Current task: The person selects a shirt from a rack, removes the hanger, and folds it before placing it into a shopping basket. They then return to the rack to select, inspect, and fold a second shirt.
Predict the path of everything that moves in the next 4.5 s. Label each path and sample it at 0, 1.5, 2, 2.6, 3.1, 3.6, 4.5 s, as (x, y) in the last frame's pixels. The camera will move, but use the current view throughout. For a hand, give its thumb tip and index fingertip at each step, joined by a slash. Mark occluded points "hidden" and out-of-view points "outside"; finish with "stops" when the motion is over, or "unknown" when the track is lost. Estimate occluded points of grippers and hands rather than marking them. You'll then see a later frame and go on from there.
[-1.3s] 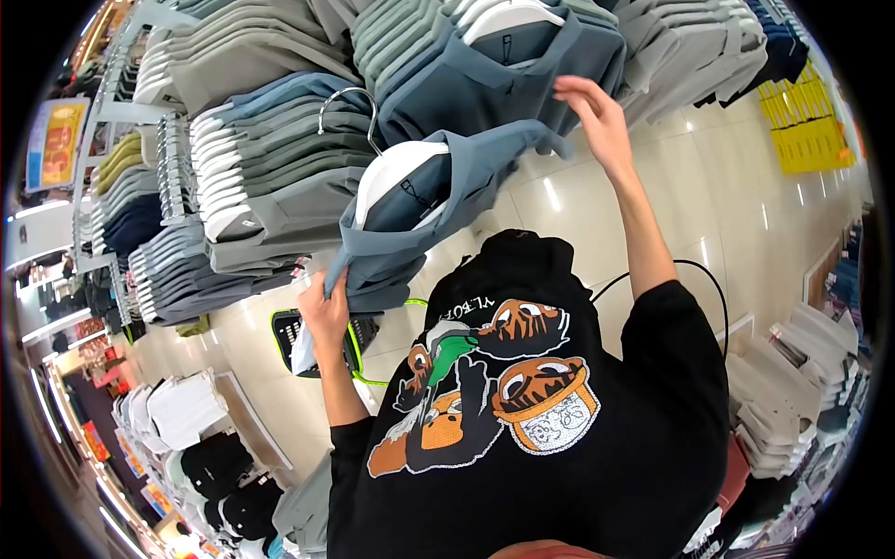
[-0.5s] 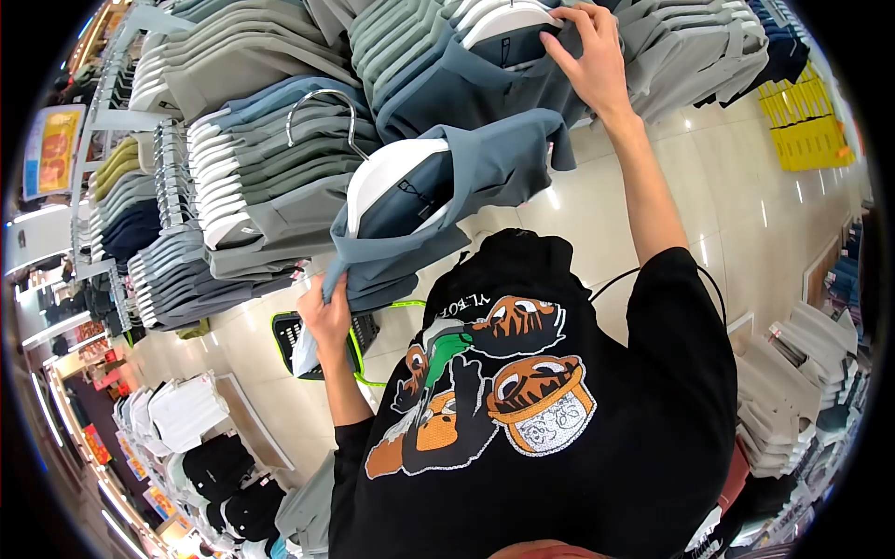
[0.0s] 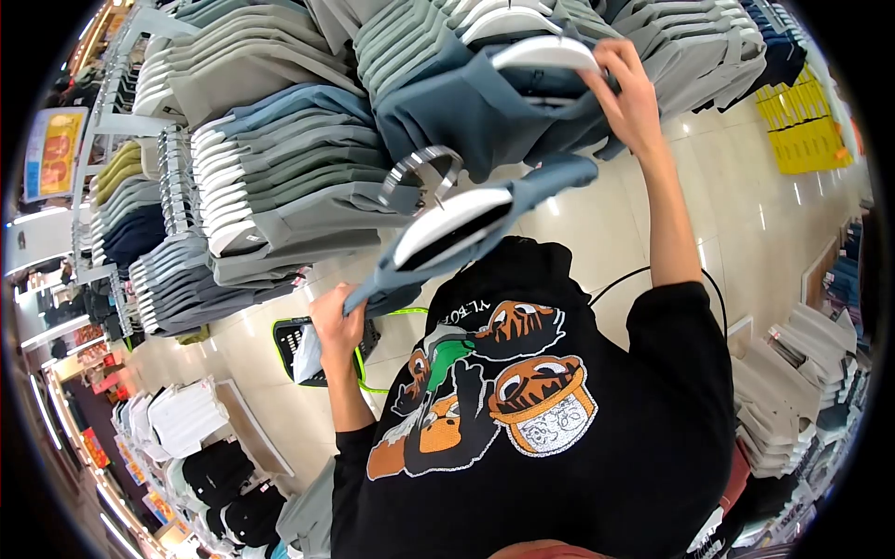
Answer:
slate blue polo shirt on white hanger: (461, 240) (468, 222) (443, 211) (460, 242) (451, 346) (459, 368) (620, 121)
slate blue polo shirt on white hanger: (510, 115) (481, 130) (475, 122) (368, 207) (384, 273) (395, 254) (484, 79)
slate blue polo shirt on white hanger: (468, 53) (468, 53) (468, 53) (506, 96) (557, 113) (714, 284) (601, 212)
left hand: (363, 291)/(358, 291) (374, 253)/(369, 244) (352, 256)/(344, 251) (359, 258)/(349, 243) (368, 325)/(359, 317) (377, 311)/(363, 303) (465, 133)/(453, 122)
right hand: (587, 73)/(593, 61) (512, 48)/(503, 49) (556, 52)/(550, 51) (566, 40)/(573, 21) (650, 61)/(660, 48) (761, 246)/(771, 233) (667, 195)/(670, 179)

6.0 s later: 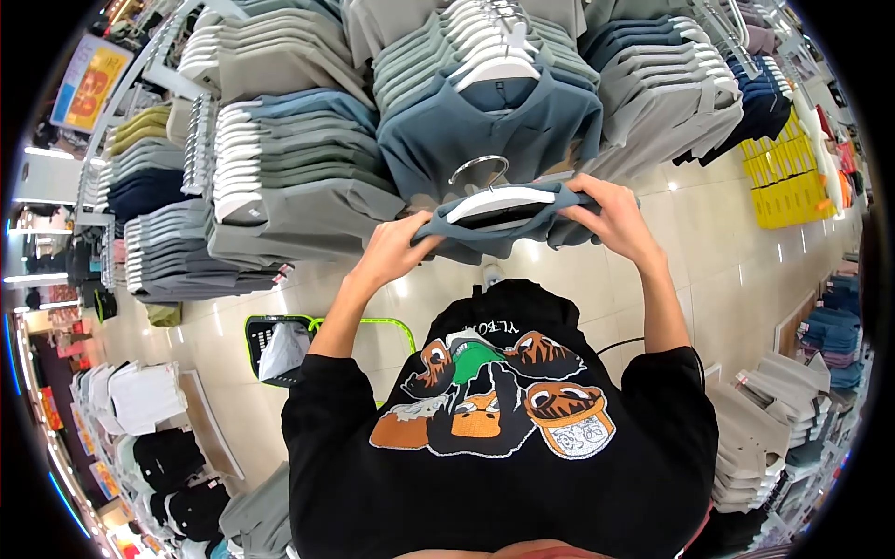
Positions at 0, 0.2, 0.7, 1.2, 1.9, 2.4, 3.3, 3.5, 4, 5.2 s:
slate blue polo shirt on white hanger: (501, 231) (458, 245) (384, 232) (372, 245) (363, 272) (369, 269) (378, 270) (373, 277) (352, 313) (421, 261)
left hand: (444, 243)/(439, 223) (380, 244)/(373, 242) (262, 274)/(263, 282) (250, 290)/(259, 289) (258, 296)/(270, 296) (256, 299)/(267, 298) (238, 308)/(243, 317) (236, 320)/(243, 323) (238, 329)/(239, 330) (411, 377)/(398, 340)
right hand: (566, 211)/(568, 193) (525, 225)/(530, 207) (485, 241)/(496, 222) (516, 229)/(514, 219) (414, 319)/(432, 272) (449, 306)/(461, 281) (536, 269)/(540, 250) (524, 282)/(535, 238) (493, 277)/(506, 280) (451, 323)/(439, 290)

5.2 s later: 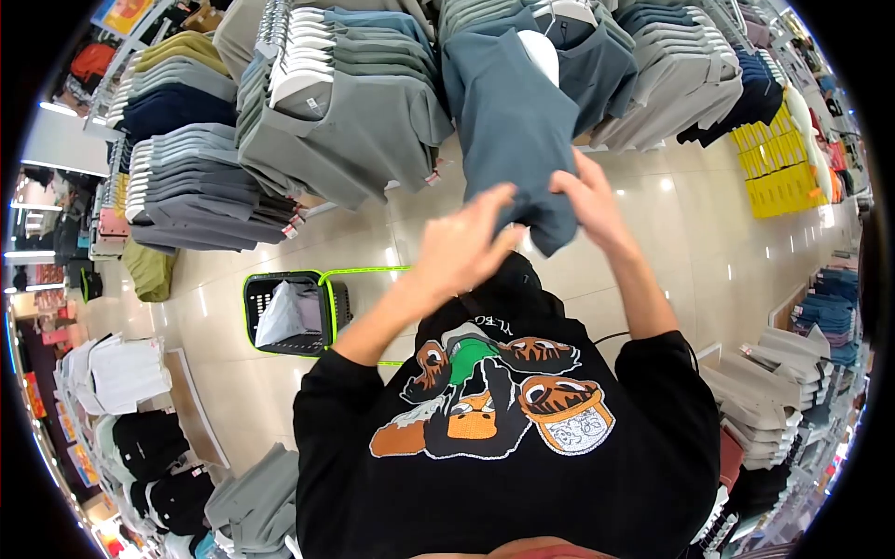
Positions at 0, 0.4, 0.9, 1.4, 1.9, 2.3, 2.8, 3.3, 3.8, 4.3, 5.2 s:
slate blue polo shirt on white hanger: (517, 133) (563, 158) (566, 140) (585, 78) (570, 39) (557, 27) outside stops
left hand: (520, 234)/(505, 194) (445, 118)/(421, 123) (459, 98)/(430, 109) (507, 65)/(484, 66) (511, 58)/(490, 58) (492, 65)/(480, 64) (387, 17)/(386, 15) (390, 55)/(380, 47) (387, 62)/(378, 48) (384, 65)/(377, 50) (379, 69)/(372, 52)
right hand: (555, 183)/(538, 156) (655, 160)/(649, 147) (652, 135)/(657, 137) (647, 90)/(649, 86) (630, 67)/(630, 60) (624, 51)/(622, 42) (422, 22)/(414, 13) (380, 11)/(373, 12) outside (321, 37)/(321, 35) (345, 42)/(336, 40)

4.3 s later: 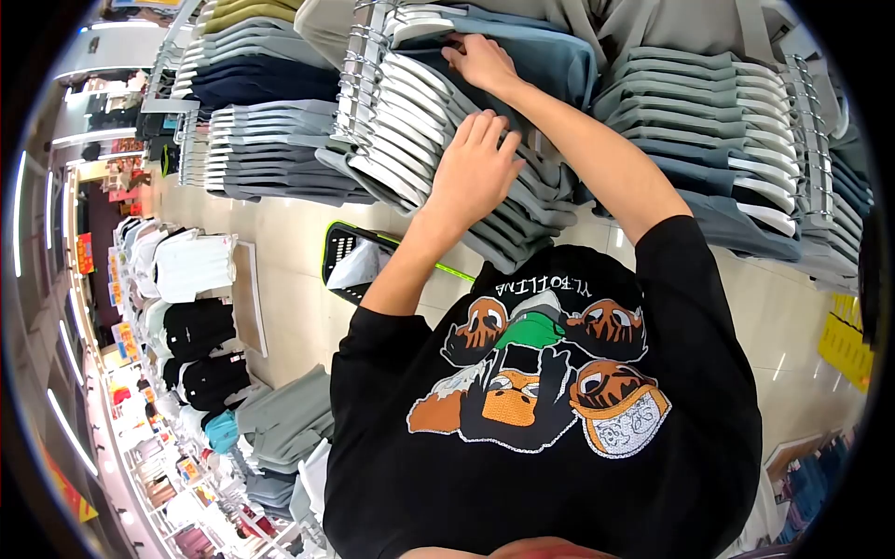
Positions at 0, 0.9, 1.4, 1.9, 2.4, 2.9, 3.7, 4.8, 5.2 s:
left hand: (519, 164)/(515, 138) (511, 169)/(508, 140) (512, 172)/(506, 140) (513, 162)/(512, 120) (515, 162)/(512, 117) (512, 162)/(511, 118) (530, 127)/(501, 103) (528, 149)/(506, 126) (527, 153)/(504, 130)
right hand: (445, 53)/(446, 42) (477, 72)/(466, 60) (493, 113)/(496, 96) (521, 55)/(518, 41) (465, 45)/(440, 24) (451, 36)/(448, 20) (507, 81)/(500, 67) (448, 46)/(452, 24) (450, 32)/(454, 24)

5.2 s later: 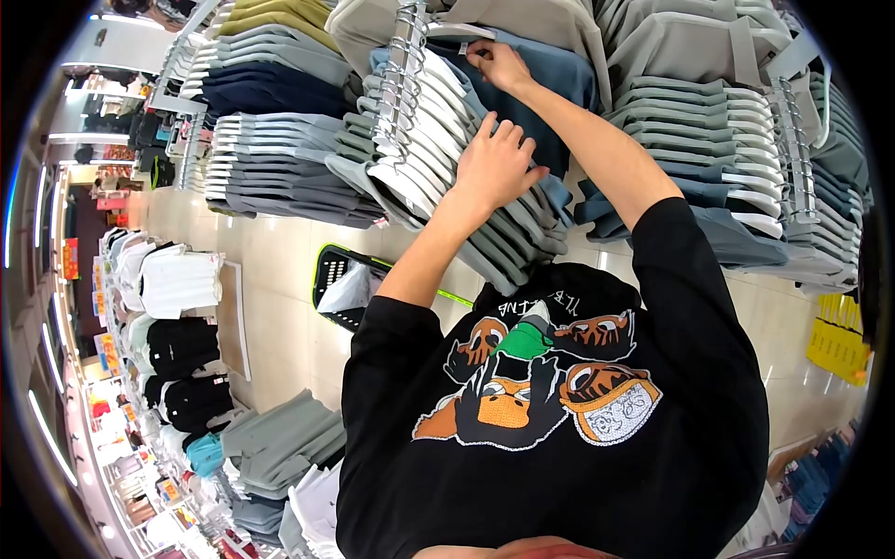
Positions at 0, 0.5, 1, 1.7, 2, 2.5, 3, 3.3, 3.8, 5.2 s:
light blue polo shirt on white hanger: (548, 81) (522, 76) (548, 103) (742, 274) (734, 357) (674, 532) (677, 548) (704, 547) (721, 519) (768, 321)
left hand: (543, 172)/(522, 150) (540, 176)/(534, 147) (537, 178)/(535, 151) (547, 157)/(550, 136) (631, 148)/(641, 147) (591, 409)/(579, 405) (540, 415)/(519, 408) (573, 421)/(558, 411) (575, 421)/(560, 408) (625, 249)/(617, 247)
right hand: (469, 56)/(472, 48) (482, 91)/(482, 86) (529, 101)/(544, 106) (795, 297)/(786, 283) (779, 369)/(775, 359) (712, 468)/(716, 464) (725, 413)/(719, 398) (753, 404)/(741, 393) (751, 391)/(734, 385) (758, 267)/(756, 254)

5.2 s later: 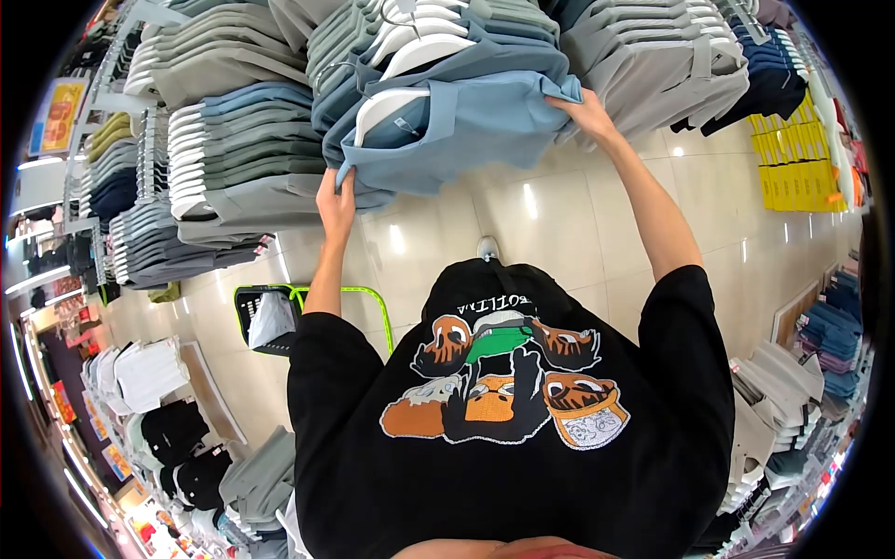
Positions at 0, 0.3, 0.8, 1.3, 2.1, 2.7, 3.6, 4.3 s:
slate blue polo shirt on white hanger: (496, 60) (496, 60) (486, 106) (479, 101) (570, 191) (430, 235) (412, 221) (398, 220)
light blue polo shirt on white hanger: (454, 129) (445, 160) (442, 218) (428, 207) (361, 241) (336, 301) (307, 305) (277, 294)
left hand: (351, 171)/(347, 174) (345, 207)/(340, 222) (335, 241)/(328, 255) (331, 253)/(323, 271) (313, 307)/(322, 315) (374, 339)/(375, 328) (337, 338)/(333, 320) (296, 327)/(304, 307)
right hand: (546, 102)/(550, 95) (574, 131)/(567, 130) (551, 111)/(552, 104) (557, 101)/(558, 86) (604, 285)/(606, 245) (396, 371)/(401, 324) (399, 350)/(382, 323) (455, 206)/(458, 204)

